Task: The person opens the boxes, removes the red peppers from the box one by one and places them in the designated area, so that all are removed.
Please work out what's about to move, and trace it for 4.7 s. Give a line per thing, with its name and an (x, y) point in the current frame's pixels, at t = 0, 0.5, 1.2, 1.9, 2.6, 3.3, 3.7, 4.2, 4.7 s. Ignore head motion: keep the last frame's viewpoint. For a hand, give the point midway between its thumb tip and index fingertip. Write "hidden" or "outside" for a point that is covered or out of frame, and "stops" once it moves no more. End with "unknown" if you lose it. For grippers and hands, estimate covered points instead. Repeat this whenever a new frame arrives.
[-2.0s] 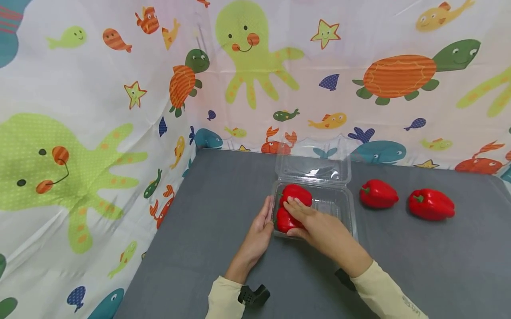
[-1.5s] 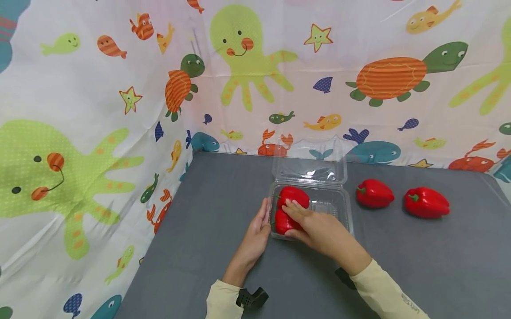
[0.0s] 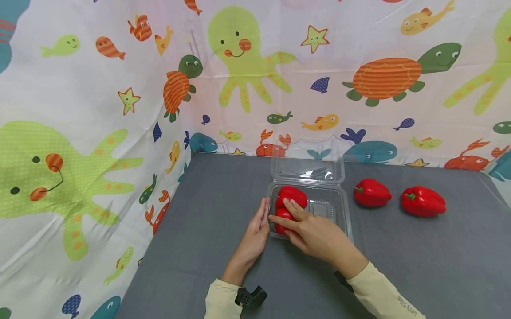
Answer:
red bell pepper: (286, 222) (287, 222) (288, 222) (288, 222) (289, 221) (289, 220) (292, 217) (302, 210) (321, 202)
right hand: (283, 227) (284, 229) (286, 220) (287, 221) (288, 218) (290, 218) (293, 217) (305, 209) (324, 202)

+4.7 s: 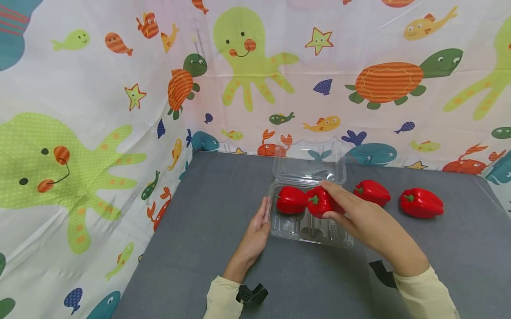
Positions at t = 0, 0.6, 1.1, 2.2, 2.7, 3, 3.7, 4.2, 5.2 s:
red bell pepper: (323, 202) (344, 198) (360, 200) (377, 213) (377, 217) (376, 220) (373, 222) (374, 222) (381, 223)
right hand: (325, 202) (346, 199) (361, 201) (377, 213) (376, 217) (374, 220) (370, 221) (372, 220) (368, 215)

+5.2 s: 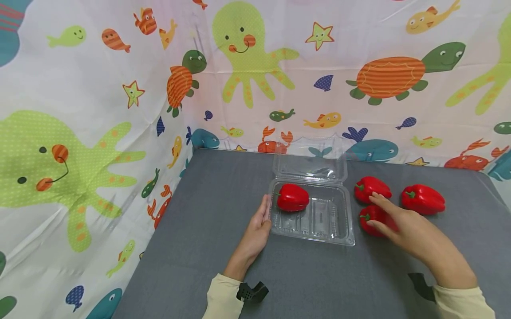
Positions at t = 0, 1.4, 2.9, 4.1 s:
right hand: (369, 212) (324, 200) (294, 200) (290, 197)

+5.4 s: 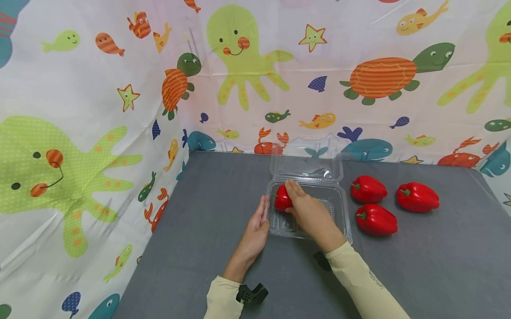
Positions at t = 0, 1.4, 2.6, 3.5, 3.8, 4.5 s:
red bell pepper: (287, 198) (294, 195) (321, 188) (356, 185) (370, 185) (407, 194)
right hand: (288, 196) (297, 193) (324, 188) (359, 184) (375, 185) (411, 193)

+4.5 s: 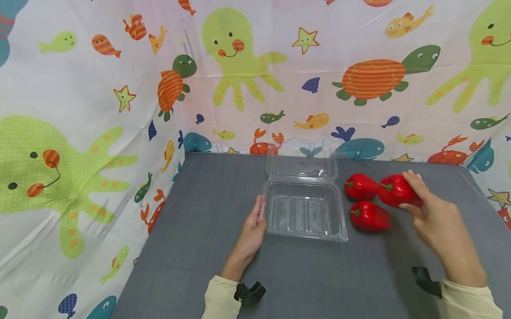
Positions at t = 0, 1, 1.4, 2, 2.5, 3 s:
red bell pepper: (398, 191) (414, 208) (414, 212) (413, 217) stops
right hand: (402, 189) (419, 207) (421, 212) (420, 215) stops

